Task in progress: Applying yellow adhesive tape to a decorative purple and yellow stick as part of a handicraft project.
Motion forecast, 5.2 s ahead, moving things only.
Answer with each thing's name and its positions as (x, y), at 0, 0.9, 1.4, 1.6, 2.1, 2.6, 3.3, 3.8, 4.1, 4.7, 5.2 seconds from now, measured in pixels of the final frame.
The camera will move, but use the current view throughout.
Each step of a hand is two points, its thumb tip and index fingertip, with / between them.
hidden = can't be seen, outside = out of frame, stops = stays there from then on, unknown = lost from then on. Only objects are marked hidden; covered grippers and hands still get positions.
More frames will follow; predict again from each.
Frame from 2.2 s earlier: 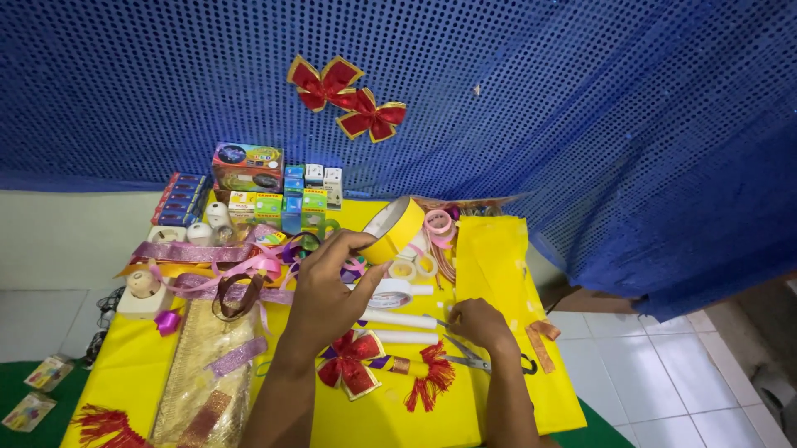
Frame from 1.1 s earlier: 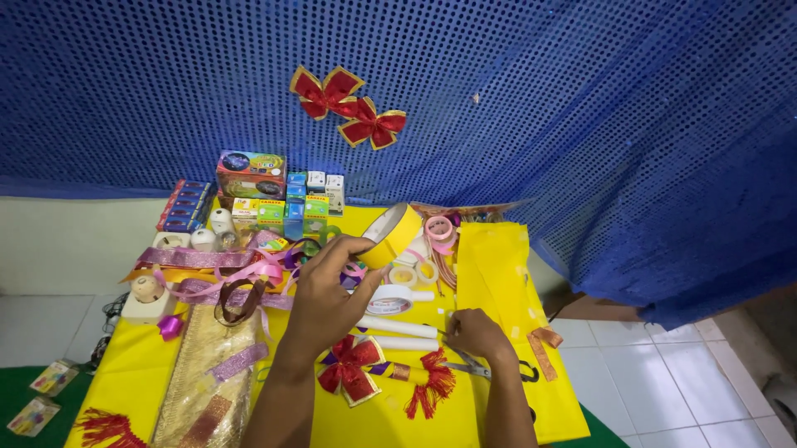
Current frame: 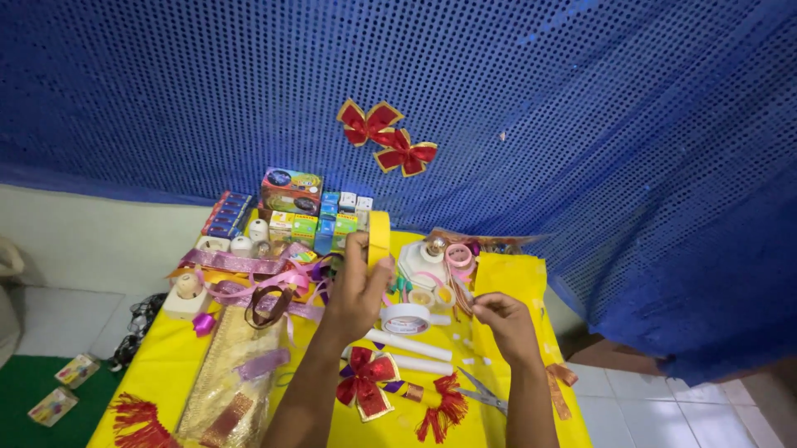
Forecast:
yellow tape roll: (379, 240) (424, 244) (432, 249) (433, 249) (402, 244) (390, 240) (378, 242) (366, 246) (367, 246) (382, 247) (345, 224)
thin metal cutter blade: (464, 296) (438, 298) (430, 281) (429, 282) (433, 277) (433, 285) (442, 271) (437, 271) (437, 269) (449, 265) (477, 257)
left hand: (384, 264)/(383, 254) (416, 269)/(431, 264) (414, 271)/(435, 271) (416, 272)/(435, 273) (440, 285)/(421, 255) (423, 275)/(405, 251) (421, 270)/(408, 254) (419, 264)/(405, 259) (418, 264)/(406, 261) (427, 272)/(416, 269) (369, 240)/(361, 223)
right hand: (473, 309)/(476, 303) (447, 298)/(451, 297) (443, 299)/(448, 295) (443, 300)/(449, 296) (447, 297)/(450, 293) (442, 300)/(446, 297) (454, 291)/(459, 289) (449, 292)/(455, 290) (450, 290)/(454, 291) (456, 284)/(461, 283) (483, 277)/(489, 275)

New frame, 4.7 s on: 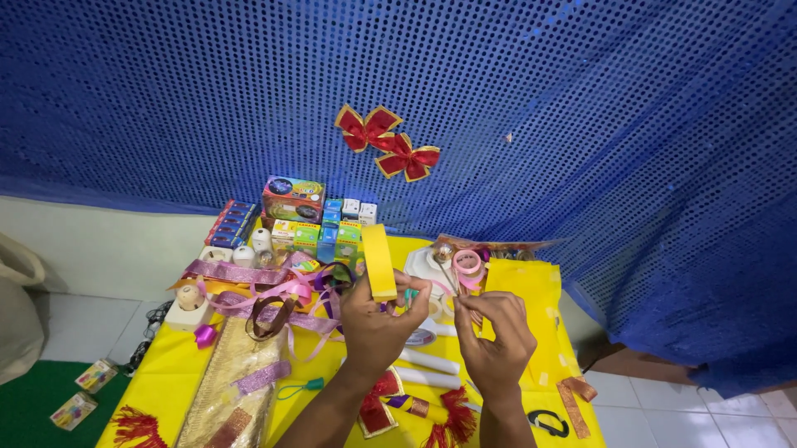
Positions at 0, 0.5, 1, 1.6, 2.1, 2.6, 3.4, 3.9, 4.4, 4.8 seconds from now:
yellow tape roll: (377, 261) (341, 237) (373, 245) (420, 259) (426, 263) (430, 264) (434, 262) (439, 265) (433, 259) (424, 255)
thin metal cutter blade: (448, 280) (479, 271) (463, 279) (424, 303) (428, 302) (431, 302) (438, 300) (440, 302) (438, 299) (436, 296)
left hand: (426, 288)/(414, 284) (366, 253)/(359, 235) (384, 262)/(389, 253) (397, 285)/(434, 282) (427, 294)/(418, 304) (427, 294)/(428, 300) (429, 291)/(438, 300) (432, 293)/(437, 303) (428, 289)/(429, 308) (421, 286)/(429, 298)
right hand: (456, 301)/(461, 301) (486, 293)/(493, 290) (471, 300)/(474, 291) (444, 316)/(446, 312) (442, 315)/(445, 310) (444, 312)/(448, 308) (448, 310)/(454, 308) stops

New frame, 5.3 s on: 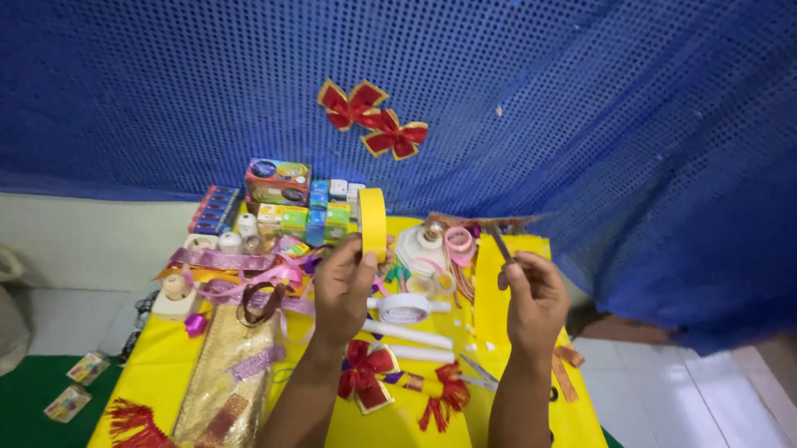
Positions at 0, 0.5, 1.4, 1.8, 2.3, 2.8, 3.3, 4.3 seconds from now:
yellow tape roll: (372, 224) (395, 253) (370, 266) (391, 257) (414, 388) outside outside outside
thin metal cutter blade: (502, 245) (454, 327) hidden hidden (459, 329) stops
left hand: (372, 254)/(388, 250) (411, 277)/(413, 280) (418, 289)/(422, 283) (423, 290)/(426, 283) (399, 366)/(403, 357) outside/(348, 447) (407, 424)/(409, 408) (447, 402)/(451, 392)
right hand: (510, 268)/(516, 254) (470, 336)/(465, 327) (439, 295)/(441, 282) (433, 295)/(432, 292) (489, 346)/(488, 344) (476, 400)/(471, 399) (490, 391)/(486, 390) (489, 392)/(487, 393)

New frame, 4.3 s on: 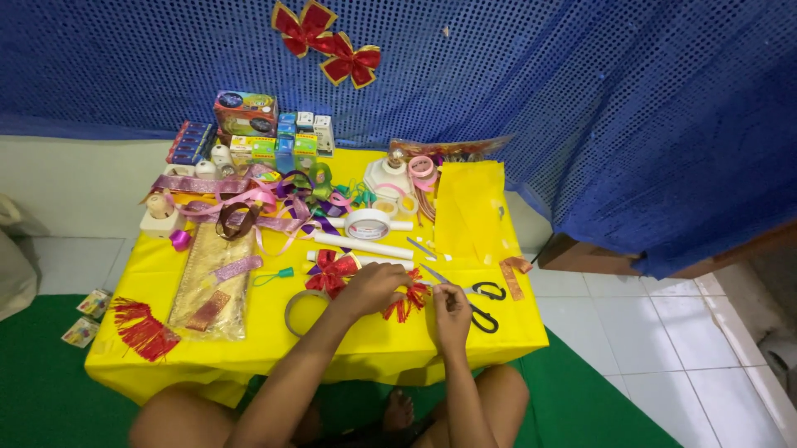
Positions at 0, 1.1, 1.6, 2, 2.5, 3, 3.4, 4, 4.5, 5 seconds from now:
purple and yellow stick with red bow and tassel: (351, 274) (353, 274) (352, 264) (338, 255) (376, 238) (382, 249) (411, 242) (414, 245) stops
left hand: (402, 298)/(407, 290) (392, 290)/(412, 283) (396, 278)/(416, 269) (390, 265)/(415, 258) (421, 302)/(424, 304) (402, 323)/(411, 322) (397, 318)/(400, 309) (394, 310)/(402, 305) (392, 303)/(390, 290) (393, 305)/(388, 295)
right hand: (437, 285)/(435, 287) (438, 285)/(434, 287) (452, 286)/(448, 286) (450, 287)/(447, 287) (444, 277)/(444, 282) (416, 279)/(416, 282) (416, 262)/(414, 265) (410, 261)/(406, 266) stops

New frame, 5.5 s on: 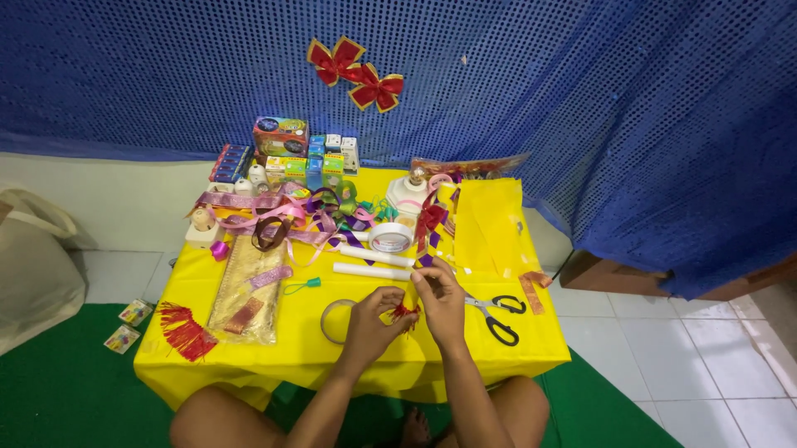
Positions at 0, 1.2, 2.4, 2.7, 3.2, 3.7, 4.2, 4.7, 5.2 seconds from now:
purple and yellow stick with red bow and tassel: (427, 253) (392, 242) (411, 247) (411, 248) (415, 249) (422, 254) (411, 253) stops
left hand: (417, 317)/(404, 296) (401, 320)/(399, 299) (402, 331)/(404, 313) (404, 332)/(404, 317) (406, 333)/(407, 317) (409, 338)/(415, 317) (409, 339)/(414, 322) (403, 336)/(413, 314) (404, 331)/(407, 321)
right hand: (417, 276)/(415, 275) (419, 345)/(420, 348) (420, 357)/(418, 357) (424, 351)/(426, 353) (421, 352)/(423, 355) (437, 300)/(438, 303) (407, 296)/(405, 297) (405, 290)/(402, 289) (399, 290)/(397, 292)

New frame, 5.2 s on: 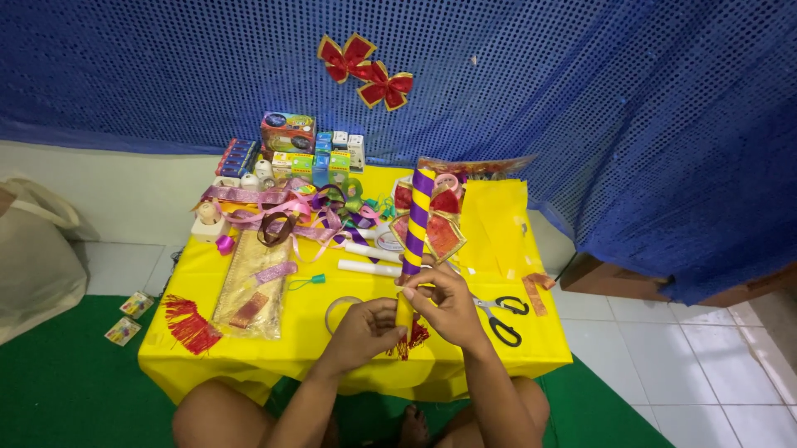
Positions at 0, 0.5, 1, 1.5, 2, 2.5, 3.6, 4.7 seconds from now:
purple and yellow stick with red bow and tassel: (413, 250) (409, 252) (405, 249) (387, 244) (346, 242) (341, 245) (347, 248) (332, 248)
left hand: (409, 329)/(412, 319) (405, 328)/(408, 317) (396, 316)/(403, 298) (408, 303)/(399, 282) (384, 278)/(377, 255) (387, 279)/(379, 262) (387, 289)/(379, 270) (385, 287)/(370, 275)
right hand: (406, 288)/(403, 289) (400, 291)/(397, 291) (397, 290)/(396, 289) (396, 278)/(394, 275) (439, 311)/(435, 309) (418, 325)/(410, 320) (442, 299)/(444, 302) (430, 338)/(428, 340)

